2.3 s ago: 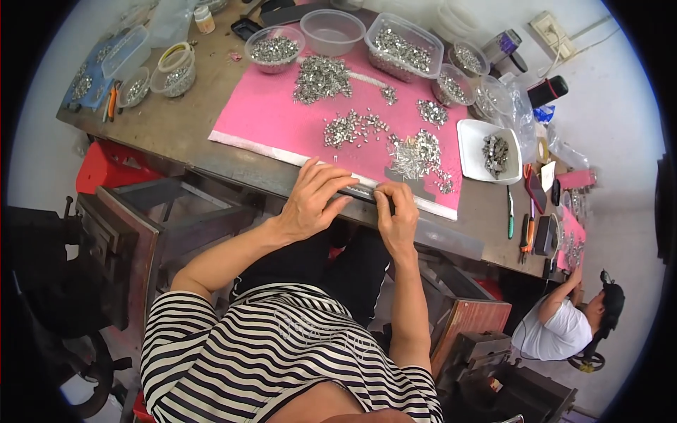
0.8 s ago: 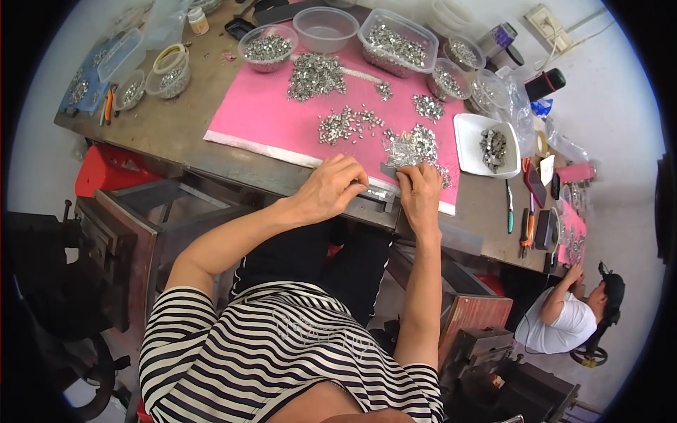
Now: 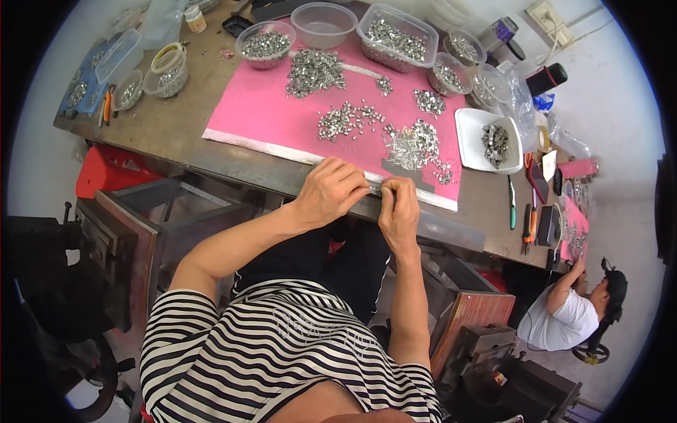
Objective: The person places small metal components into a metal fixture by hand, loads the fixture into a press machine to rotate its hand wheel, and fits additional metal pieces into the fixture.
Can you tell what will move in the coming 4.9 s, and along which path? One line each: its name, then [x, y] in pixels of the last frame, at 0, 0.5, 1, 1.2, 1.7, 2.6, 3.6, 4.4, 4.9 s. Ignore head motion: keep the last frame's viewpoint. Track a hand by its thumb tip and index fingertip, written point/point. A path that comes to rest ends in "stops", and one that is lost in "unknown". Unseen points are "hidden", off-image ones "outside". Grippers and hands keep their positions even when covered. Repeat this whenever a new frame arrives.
left hand: [364, 191]/[363, 185] [369, 184]/[369, 173] [383, 153]/[381, 150] [384, 154]/[383, 150] [387, 153]/[385, 149] [365, 185]/[363, 178] [368, 193]/[368, 185] [363, 193]/[370, 175] [363, 193]/[369, 176]
right hand: [385, 187]/[389, 186] [380, 192]/[382, 187] [396, 189]/[398, 184] [403, 176]/[405, 174] [394, 165]/[398, 165] [391, 168]/[395, 166] [380, 191]/[386, 188] stops

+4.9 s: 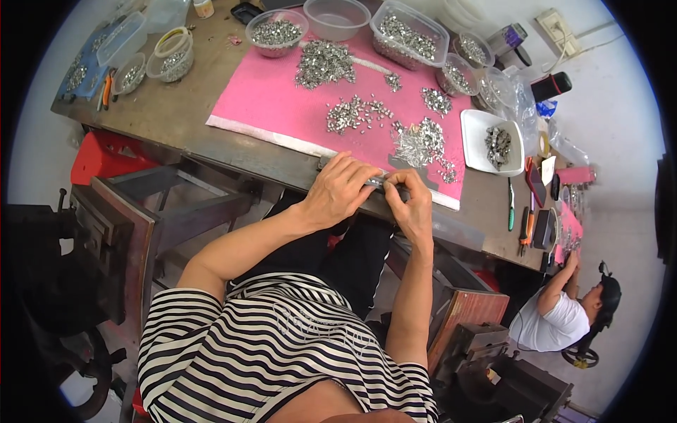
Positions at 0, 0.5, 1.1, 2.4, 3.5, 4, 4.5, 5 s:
long metal bar fixture: [372, 182] [334, 170] stops
left hand: [368, 188]/[375, 171] [343, 151]/[344, 144] [339, 134]/[336, 128] [345, 144]/[346, 140] [323, 140]/[320, 138] [334, 149]/[332, 144] [352, 171]/[351, 168] [357, 180]/[356, 173]
right hand: [389, 185]/[393, 182] [385, 180]/[385, 172] [355, 138]/[352, 133] [356, 131]/[359, 128] [358, 174]/[361, 171] [343, 136]/[346, 131] [371, 153]/[375, 151] [383, 161]/[386, 158]

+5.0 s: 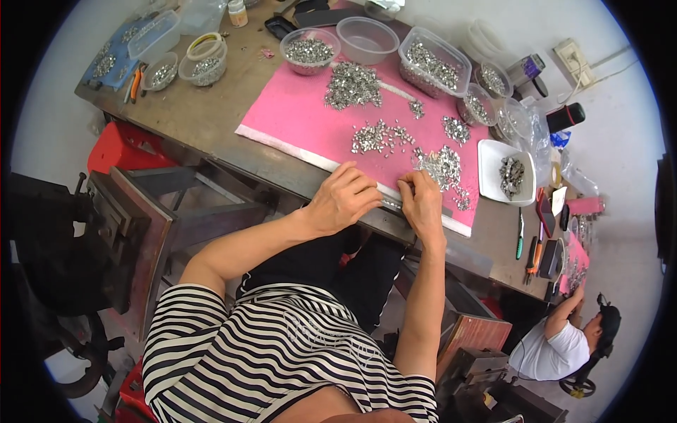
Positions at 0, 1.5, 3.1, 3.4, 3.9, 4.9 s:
left hand: [375, 200]/[375, 193] [339, 98]/[341, 92] [387, 201]/[388, 197] [368, 196]/[374, 187] [375, 205]/[382, 180] [380, 209]/[388, 187]
right hand: [401, 183]/[404, 180] [365, 150]/[365, 145] [403, 182]/[405, 182] [384, 173]/[388, 171] [390, 200]/[395, 197] [393, 206]/[394, 204]

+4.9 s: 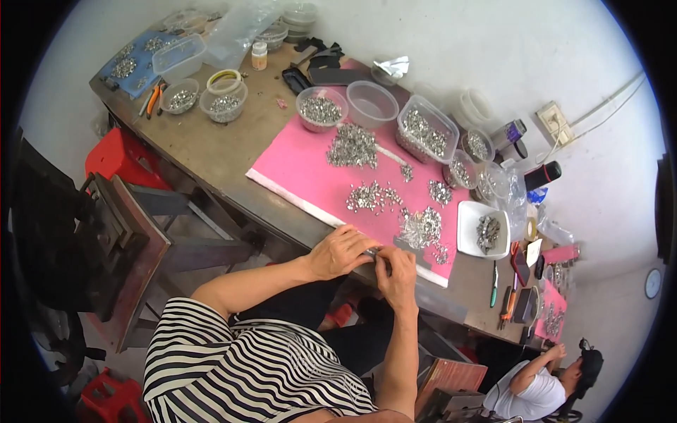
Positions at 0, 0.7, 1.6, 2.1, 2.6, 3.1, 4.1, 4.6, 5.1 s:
long metal bar fixture: [369, 254] [364, 248] [452, 407] [450, 407] [453, 410] [454, 412] [456, 412] [452, 405] [446, 356]
left hand: [369, 258]/[378, 239] [347, 251]/[352, 221] [468, 389]/[474, 390] [455, 404]/[464, 397] [428, 416]/[461, 401] [432, 421]/[461, 409] [444, 414]/[465, 405] [444, 407]/[459, 404] [437, 353]/[445, 343]
right hand: [380, 256]/[381, 254] [391, 276]/[404, 253] [428, 415]/outside outside unknown

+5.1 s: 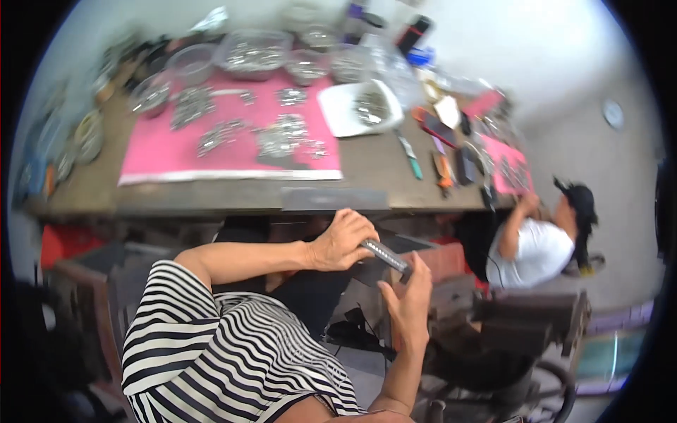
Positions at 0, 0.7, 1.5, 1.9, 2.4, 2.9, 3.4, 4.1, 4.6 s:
long metal bar fixture: [381, 254] [219, 172] [191, 173] [202, 167] stops
left hand: [372, 256]/[374, 241] [241, 189]/[243, 173] [206, 203]/[202, 189] [227, 194]/[218, 168] [289, 155]/[290, 150] [297, 148]/[301, 143] [249, 163]/[249, 158] [243, 164]/[242, 162] [242, 163]/[241, 161]
right hand: [389, 282]/[419, 255] [268, 199]/[271, 171] [271, 187]/[274, 173] [293, 158]/[291, 153] [318, 151]/[319, 148] [312, 146]/[315, 144] [267, 182]/[268, 177] [313, 147]/[314, 144] [272, 176]/[272, 171]

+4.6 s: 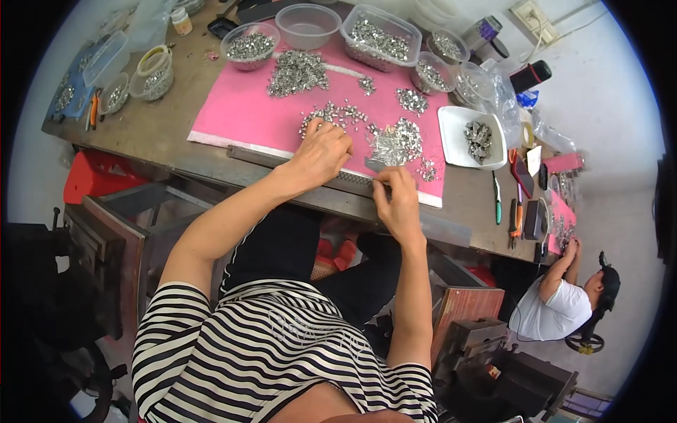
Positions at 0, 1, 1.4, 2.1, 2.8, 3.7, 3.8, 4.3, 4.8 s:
long metal bar fixture: [347, 182] [347, 182] [365, 185] [350, 184] [340, 179] [343, 180] [342, 178] [326, 175] [326, 175]
left hand: [347, 155]/[346, 153] [358, 183]/[358, 176] [352, 179]/[356, 166] [324, 168]/[330, 156] [328, 169]/[335, 156] [326, 169]/[330, 158] [311, 155]/[314, 143] [304, 132]/[303, 129] [306, 133]/[303, 130]
right hand: [378, 182]/[381, 178] [412, 191]/[414, 187] [433, 160]/[433, 156] [421, 151]/[424, 150] [375, 184]/[379, 181] [380, 186]/[384, 180] [380, 185]/[383, 180] [334, 139]/[327, 127] [345, 144]/[344, 140]

